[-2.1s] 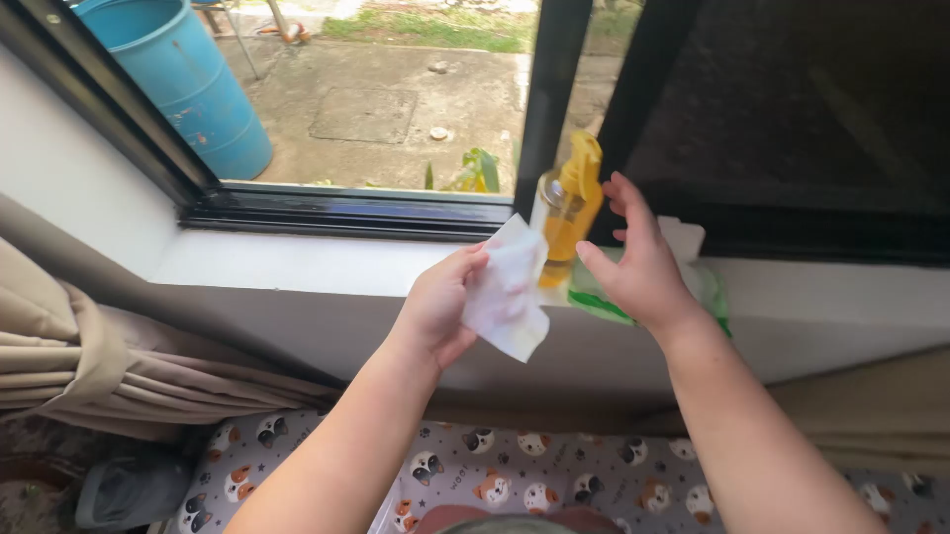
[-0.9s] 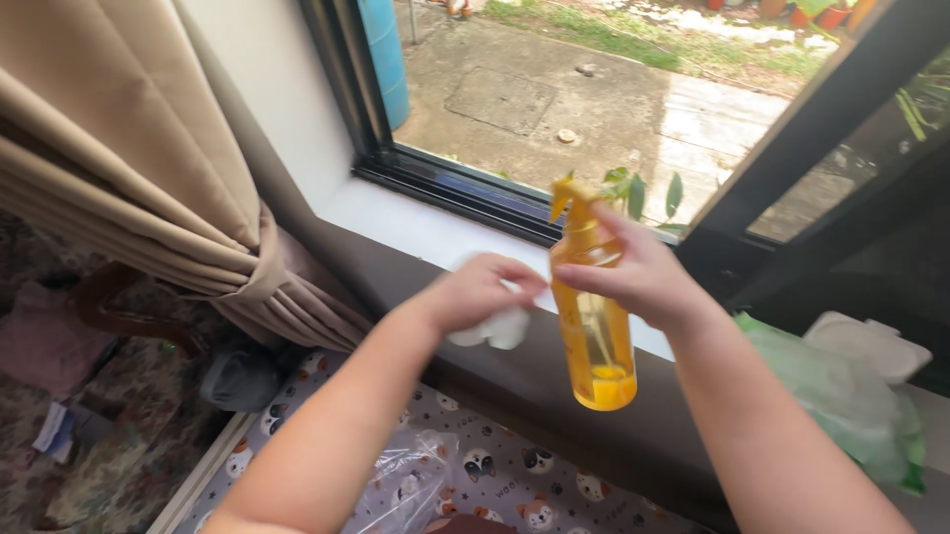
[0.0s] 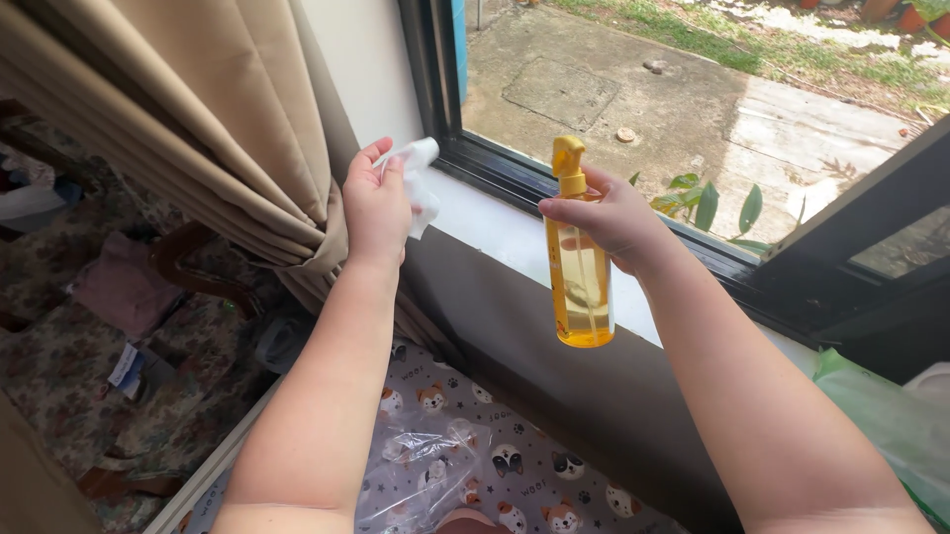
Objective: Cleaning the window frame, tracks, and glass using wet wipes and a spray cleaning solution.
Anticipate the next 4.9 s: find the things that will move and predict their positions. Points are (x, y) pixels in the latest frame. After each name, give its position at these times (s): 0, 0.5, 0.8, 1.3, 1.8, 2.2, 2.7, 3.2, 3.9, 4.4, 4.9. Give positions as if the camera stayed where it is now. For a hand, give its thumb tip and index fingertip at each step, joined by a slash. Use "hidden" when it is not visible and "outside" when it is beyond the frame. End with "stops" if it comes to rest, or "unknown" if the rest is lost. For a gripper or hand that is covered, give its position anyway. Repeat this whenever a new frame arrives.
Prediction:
white wet wipe: (414, 181) (438, 195) (472, 197) (528, 193) (513, 214) (578, 233) (625, 207) (794, 304) (542, 185) (477, 162) (459, 161)
yellow spray bottle: (577, 252) (641, 280) (718, 329) (802, 413) (831, 385) (863, 360) (856, 345) (882, 377) stops
left hand: (391, 162)/(388, 143) (407, 171)/(418, 162) (433, 170)/(451, 164) (521, 179)/(522, 166) (498, 202)/(509, 189) (562, 212)/(574, 209) (634, 216)/(641, 197) (808, 340)/(813, 332) (556, 202)/(563, 189) (538, 172)/(486, 153) (535, 164)/(469, 151)
right hand: (540, 213)/(553, 184) (607, 232)/(626, 203) (682, 275)/(703, 245) (784, 344)/(798, 320) (851, 349)/(868, 302) (904, 347)/outside (881, 352)/outside (742, 470)/(808, 425) (651, 317)/(685, 267) (663, 311)/(708, 282) (661, 307)/(698, 281)

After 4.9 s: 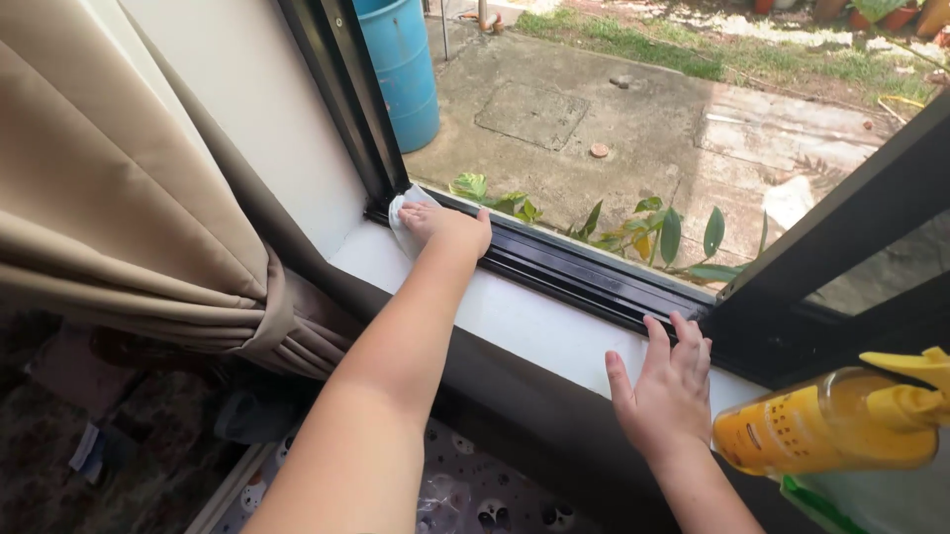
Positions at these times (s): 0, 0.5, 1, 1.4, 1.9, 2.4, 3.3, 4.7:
white wet wipe: (407, 212) (393, 204) (418, 201) (405, 207) (405, 219) (451, 237) (665, 305) (560, 365)
left hand: (484, 209)/(417, 201) (467, 195)/(395, 196) (435, 224)/(445, 226) (457, 193)/(413, 184) (440, 203)/(445, 203) (491, 226)/(487, 221) (703, 337)/(710, 337) (514, 337)/(543, 332)
right hand: (614, 355)/(652, 322) (614, 354)/(654, 321) (610, 357)/(648, 323) (611, 357)/(649, 320) (611, 359)/(648, 324) (620, 360)/(658, 319) (727, 398)/(748, 358) (602, 359)/(598, 347)

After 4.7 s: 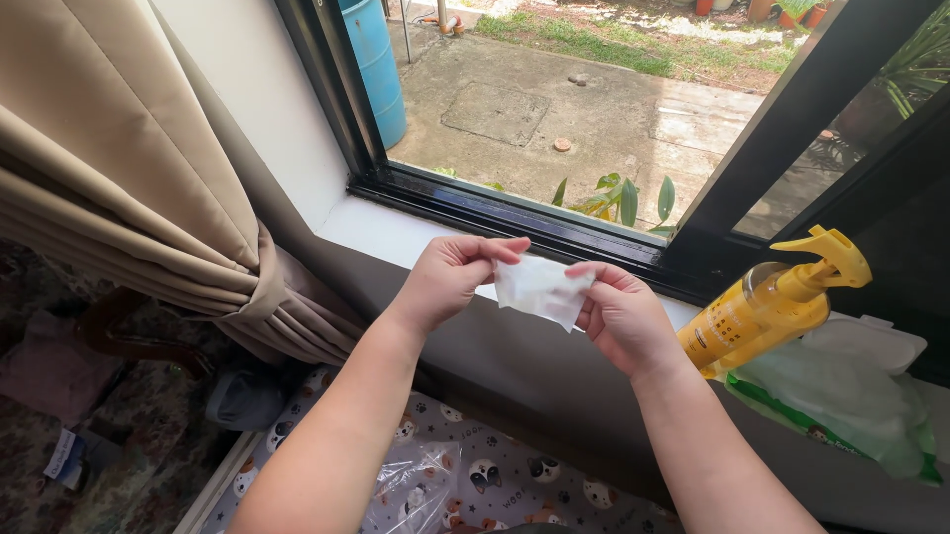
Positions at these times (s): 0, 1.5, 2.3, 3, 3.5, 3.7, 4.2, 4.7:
white wet wipe: (539, 289) (385, 195) (421, 208) (558, 258) (627, 281) (633, 280) (666, 277) (630, 285)
left hand: (497, 267)/(522, 258) (380, 208)/(381, 183) (448, 233)/(448, 222) (600, 281)/(600, 292) (678, 301)/(675, 309) (690, 304)/(685, 309) (650, 276)/(665, 284) (614, 266)/(640, 267)
right hand: (573, 284)/(570, 273) (636, 286)/(623, 274) (688, 303)/(672, 281) (719, 325)/(732, 277) (759, 309)/(745, 265) (769, 298)/(750, 256) (753, 284)/(729, 250) (663, 292)/(652, 279)

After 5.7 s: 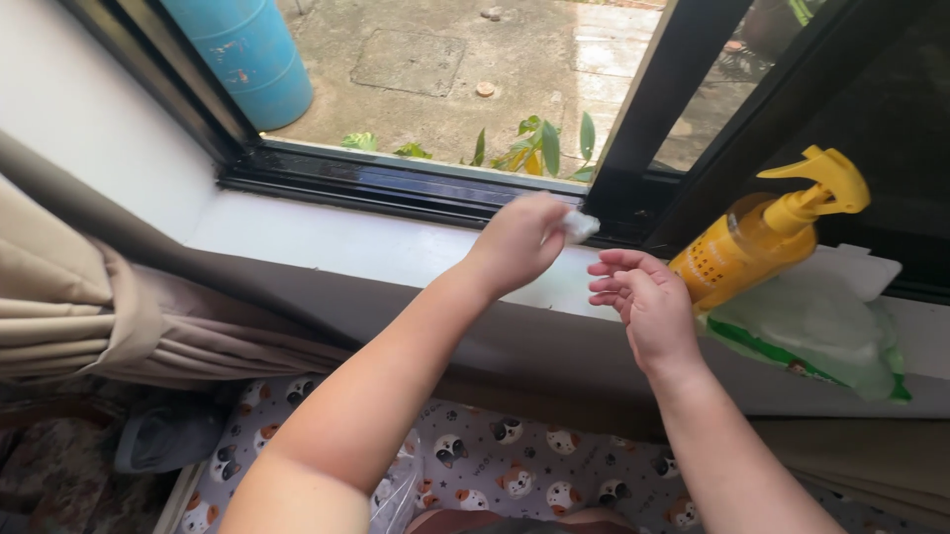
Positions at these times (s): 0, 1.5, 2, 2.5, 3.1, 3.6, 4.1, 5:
white wet wipe: (579, 225) (550, 232) (371, 207) (247, 180) (469, 176) hidden hidden (585, 193)
left hand: (560, 232)/(568, 224) (534, 235)/(540, 238) (369, 209)/(373, 217) (233, 188)/(236, 190) (456, 188)/(468, 183) (625, 227)/(624, 229) (601, 216)/(599, 223) (553, 203)/(550, 208)
right hand: (619, 275)/(605, 256) (613, 279)/(591, 279) (594, 243)/(578, 241) (611, 240)/(598, 242) (592, 265)/(579, 261) (586, 285)/(579, 292) (585, 288)/(580, 295) (609, 276)/(593, 282)

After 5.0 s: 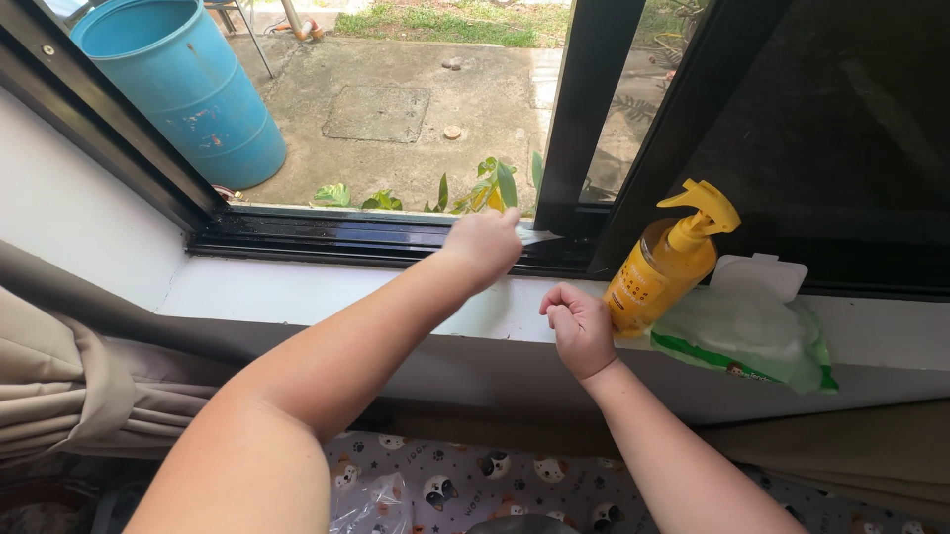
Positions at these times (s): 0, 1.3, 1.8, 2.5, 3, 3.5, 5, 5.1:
white wet wipe: (530, 233) (485, 249) (527, 228) (534, 249) (515, 222) (511, 225) (490, 249) (500, 251)
black-framed sliding glass window pane: (638, 101) (638, 101) (638, 101) (641, 46) (540, 54) (439, 63) (369, 51) (417, 78)
left hand: (502, 245)/(500, 249) (462, 264)/(465, 255) (501, 240)/(519, 230) (560, 169)/(571, 162) (399, 180)/(410, 165) (284, 180)/(287, 159) (186, 176)/(196, 151) (192, 184)/(201, 158)
right hand: (556, 310)/(542, 316) (482, 244)/(492, 227) (518, 244)/(526, 225) (536, 243)/(540, 236) (518, 221)/(520, 210) (513, 229)/(518, 217) (502, 256)/(499, 261) (516, 256)/(511, 262)

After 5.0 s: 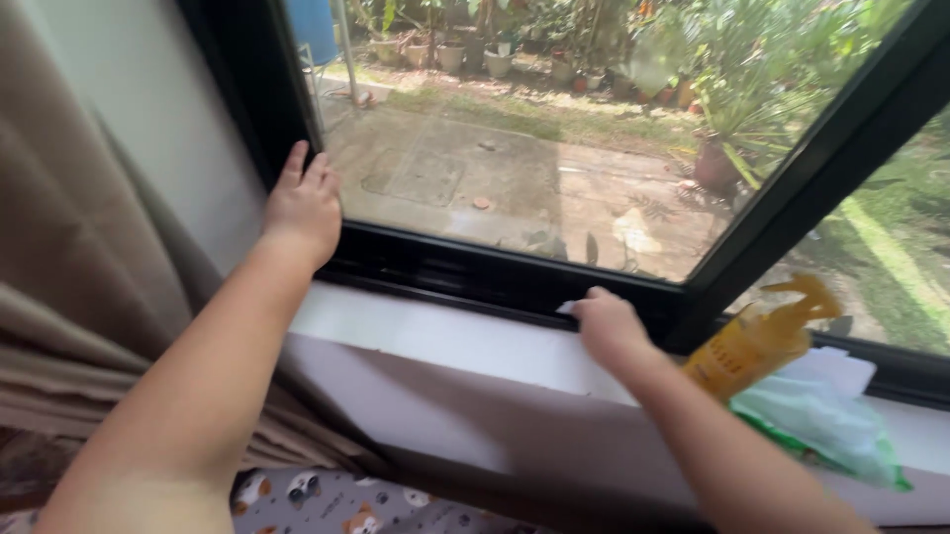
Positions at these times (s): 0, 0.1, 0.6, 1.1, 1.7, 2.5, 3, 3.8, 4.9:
white wet wipe: (568, 307) (576, 310) (601, 313) (793, 367) (811, 352) (890, 367) outside hidden (929, 287)
yellow spray bottle: (754, 343) (754, 343) (754, 343) (754, 343) (743, 343) (815, 365) stops
black-framed sliding glass window pane: (534, 133) (573, 160) stops
black-framed sliding mesh screen: (876, 252) (876, 252) (876, 252) (876, 252) (876, 252) (876, 252) outside (850, 171) (678, 197)
left hand: (328, 206)/(335, 187) (333, 213)/(338, 193) (542, 327)/(541, 282) (737, 397)/(670, 330) (758, 425)/(697, 344) (664, 345)/(686, 319) (580, 312)/(577, 303) outside (841, 220)/(819, 237)
right hand: (580, 314)/(575, 319) (591, 317)/(584, 322) (642, 325)/(631, 313) (817, 373)/(796, 361) (840, 363)/(822, 354) (907, 377)/(900, 365) outside outside outside/(935, 279)

